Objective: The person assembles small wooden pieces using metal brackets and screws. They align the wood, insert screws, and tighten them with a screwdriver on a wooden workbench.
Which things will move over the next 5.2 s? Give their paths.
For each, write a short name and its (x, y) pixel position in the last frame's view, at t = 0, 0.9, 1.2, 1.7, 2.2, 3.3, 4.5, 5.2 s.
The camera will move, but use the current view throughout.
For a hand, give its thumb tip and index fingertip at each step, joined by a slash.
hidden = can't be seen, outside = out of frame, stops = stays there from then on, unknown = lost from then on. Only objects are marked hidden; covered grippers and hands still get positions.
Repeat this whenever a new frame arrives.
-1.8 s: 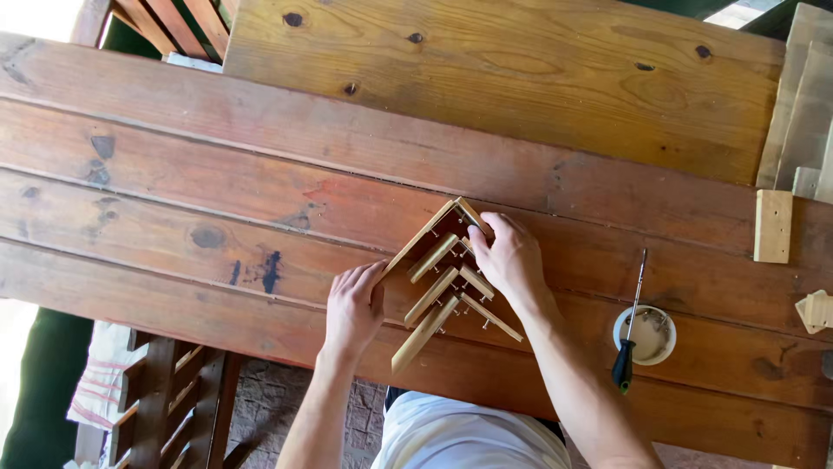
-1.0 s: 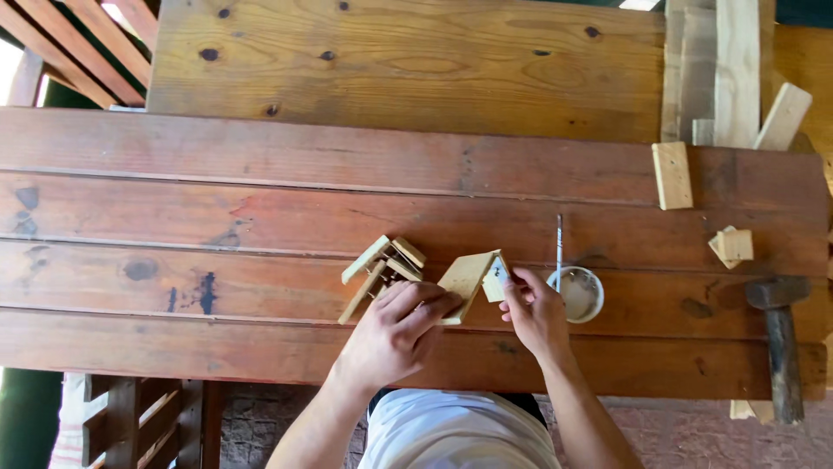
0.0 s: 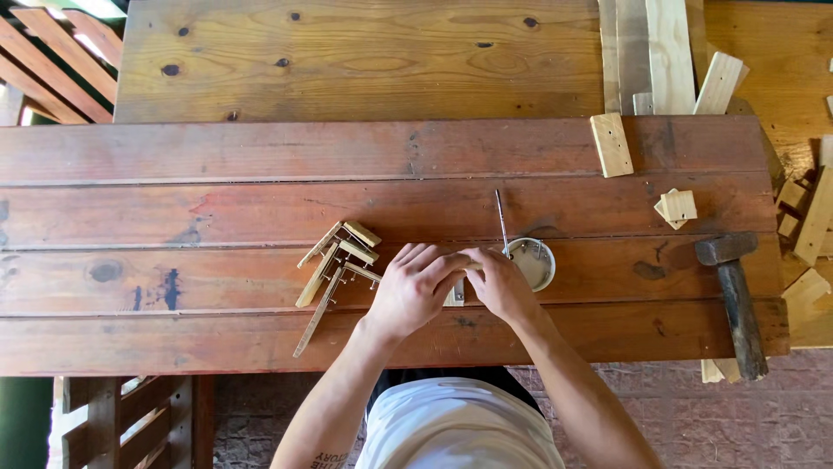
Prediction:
screwdriver with black and green handle: (505, 248) (505, 248) (509, 260) (583, 307) (547, 318) (540, 326) (527, 325) (526, 322)
long drilled wooden plank: (456, 263) (452, 261) (451, 253) (444, 246) stops
small drilled wooden block: (454, 293) (461, 283) stops
metal L-shaped bracket: (459, 288) (462, 270) stops
left hand: (463, 272)/(463, 268) (471, 297)/(467, 289) stops
right hand: (469, 270)/(457, 252) (469, 273)/(466, 259) (512, 303)/(528, 299) (624, 321)/(639, 307) (582, 326)/(596, 315) (574, 348)/(585, 331) (558, 361)/(572, 348) (574, 350)/(576, 332)

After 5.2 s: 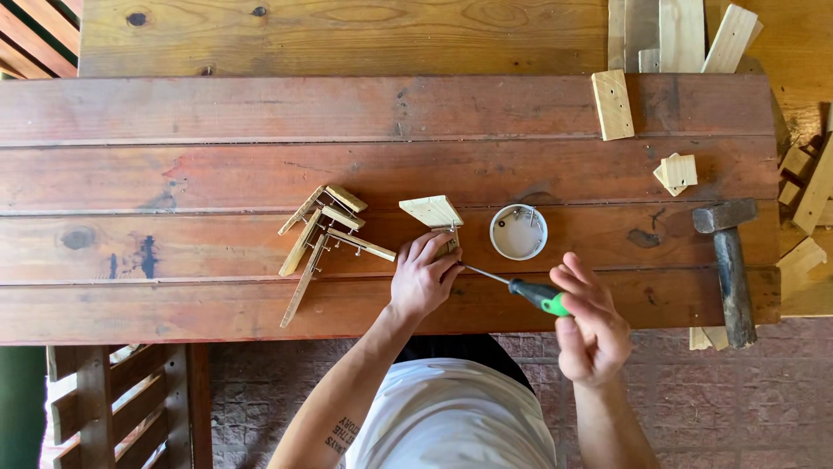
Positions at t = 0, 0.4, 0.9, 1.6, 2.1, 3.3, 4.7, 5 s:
screwdriver with black and green handle: (517, 287) (552, 280) (480, 236) (473, 218) (473, 218) (473, 218) (478, 228) (572, 274)
long drilled wooden plank: (431, 211) (431, 211) (430, 211) (433, 210) (433, 214) (430, 215) (442, 230) (440, 231)
small drilled wooden block: (448, 246) (448, 246) (450, 247) (450, 244) (450, 246) (449, 246) (464, 270) (462, 269)
metal L-shaped bracket: (456, 237) (456, 237) (456, 236) (457, 233) (457, 235) (456, 235) (467, 255) (465, 255)
right hand: (565, 315)/(567, 296) (587, 326)/(619, 317) (496, 285)/(513, 284) (458, 262)/(469, 261) (460, 263)/(470, 261) (467, 263)/(460, 260) (485, 275)/(506, 261) (589, 292)/(612, 276)

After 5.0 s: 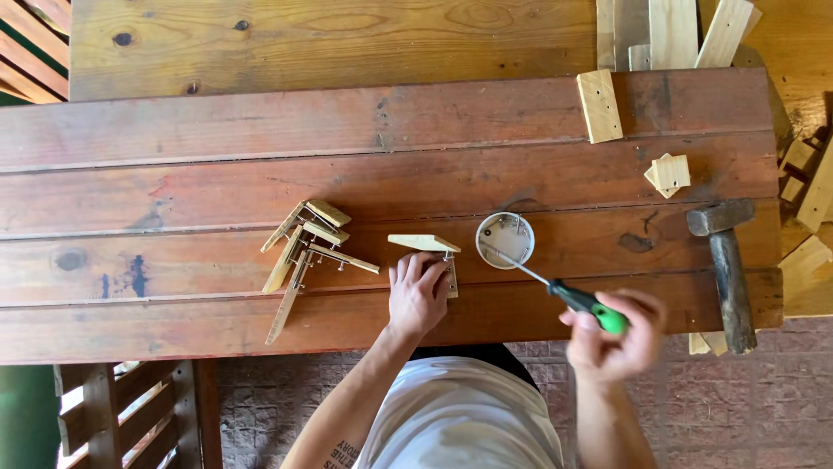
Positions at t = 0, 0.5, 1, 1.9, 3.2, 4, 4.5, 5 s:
screwdriver with black and green handle: (553, 287) (524, 304) (511, 308) (500, 303) (497, 295) (535, 308) (494, 279) (476, 268)
long drilled wooden plank: (424, 242) (424, 255) (425, 273) (423, 258) (417, 244) stops
right hand: (566, 308)/(591, 291) (547, 327)/(555, 309) (536, 332)/(540, 320) (510, 319)/(516, 304) (547, 324)/(545, 310) (559, 342)/(574, 321) (503, 324)/(522, 323) (473, 299)/(478, 296)

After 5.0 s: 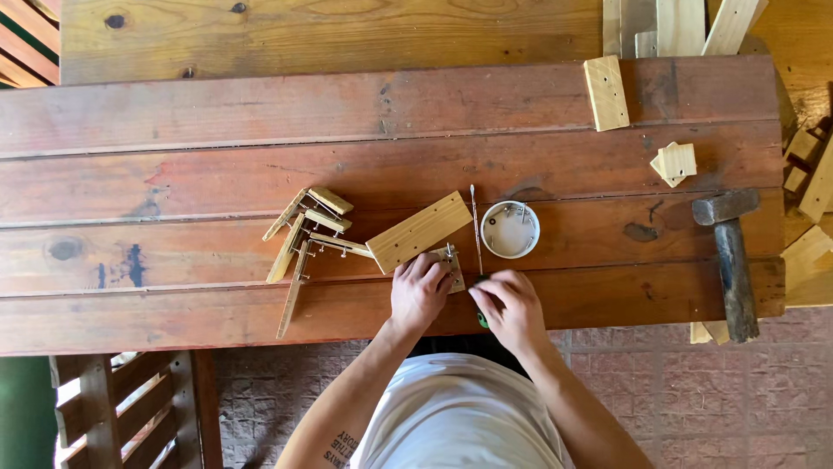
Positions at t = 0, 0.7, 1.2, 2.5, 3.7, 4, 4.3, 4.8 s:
right hand: (475, 290)/(481, 287) (501, 246)/(506, 242) (454, 264)/(449, 243) (464, 264)/(455, 259) (475, 264)/(471, 256) (474, 280)/(474, 272) (475, 274)/(472, 272) (525, 251)/(526, 241)

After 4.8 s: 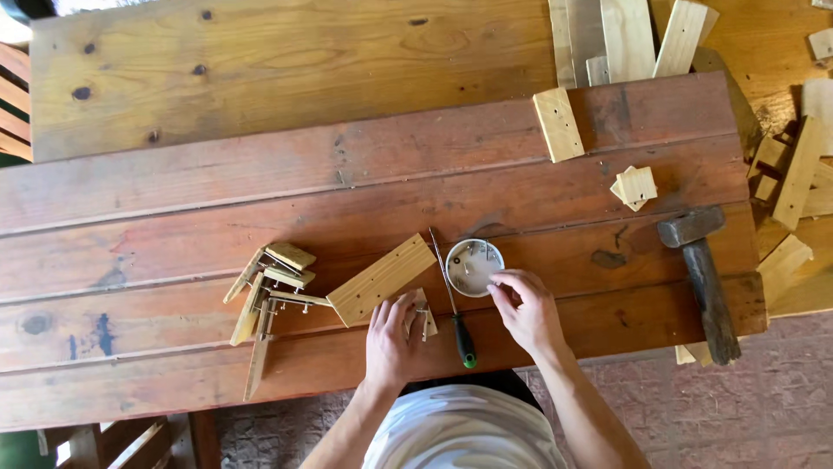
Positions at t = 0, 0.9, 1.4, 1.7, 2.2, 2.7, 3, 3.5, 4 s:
long drilled wooden plank: (381, 280) (381, 280) (381, 280) (381, 280) (385, 271) (453, 289) (527, 296) (519, 299) (519, 299)
metal L-shaped bracket: (423, 314) (363, 346) (340, 322) (337, 324) (331, 326) stops
left hand: (418, 318)/(414, 300) (353, 357)/(345, 343) (327, 333)/(326, 331) (323, 335)/(325, 332) (357, 322)/(357, 301) (430, 331)/(429, 306) (521, 346)/(513, 311) (516, 353)/(503, 324) (416, 331)/(392, 311)
right hand: (492, 290)/(491, 280) (379, 342)/(374, 339) (367, 325)/(368, 324) (377, 322)/(379, 315) (387, 298)/(407, 279) (464, 327)/(477, 305) (542, 333)/(556, 309) (535, 336)/(537, 310) (432, 342)/(436, 306)

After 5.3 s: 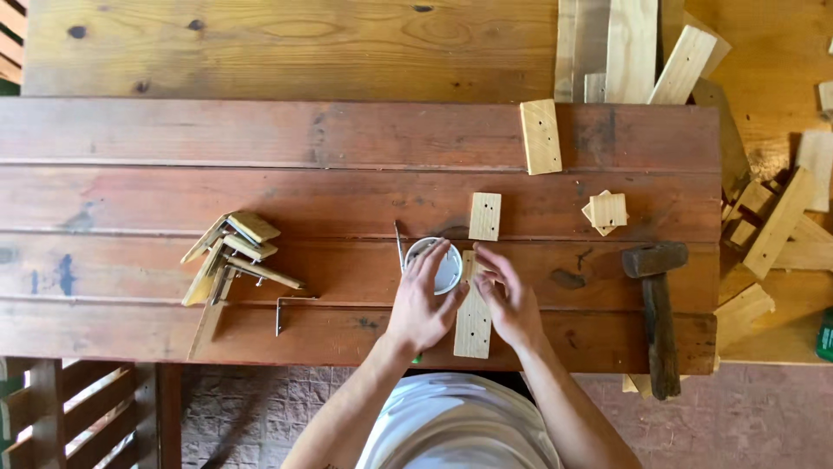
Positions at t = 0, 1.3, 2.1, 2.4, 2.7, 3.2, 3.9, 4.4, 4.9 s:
screwdriver with black and green handle: (402, 267) (402, 267) (402, 267) (402, 267) (402, 267) (404, 287) (430, 345) (401, 331) (390, 334)
small wooden corner assembly with bracket: (228, 227) (225, 222) (337, 264) (348, 269) (343, 266) (350, 259) (356, 258) (362, 258) (365, 257)
left hand: (465, 286)/(449, 241) (201, 260)/(199, 240) (326, 262)/(326, 241) (350, 255)/(347, 240) (342, 261)/(332, 230) (358, 286)/(363, 276) (365, 280)/(367, 276) (371, 283)/(371, 276) (375, 285)/(375, 277)
right hand: (477, 272)/(477, 247) (249, 231)/(257, 216) (371, 262)/(370, 251) (381, 269)/(373, 258) (375, 281)/(358, 268) (398, 309)/(404, 290) (447, 366)/(484, 364) (399, 341)/(429, 339) (398, 349)/(422, 347)

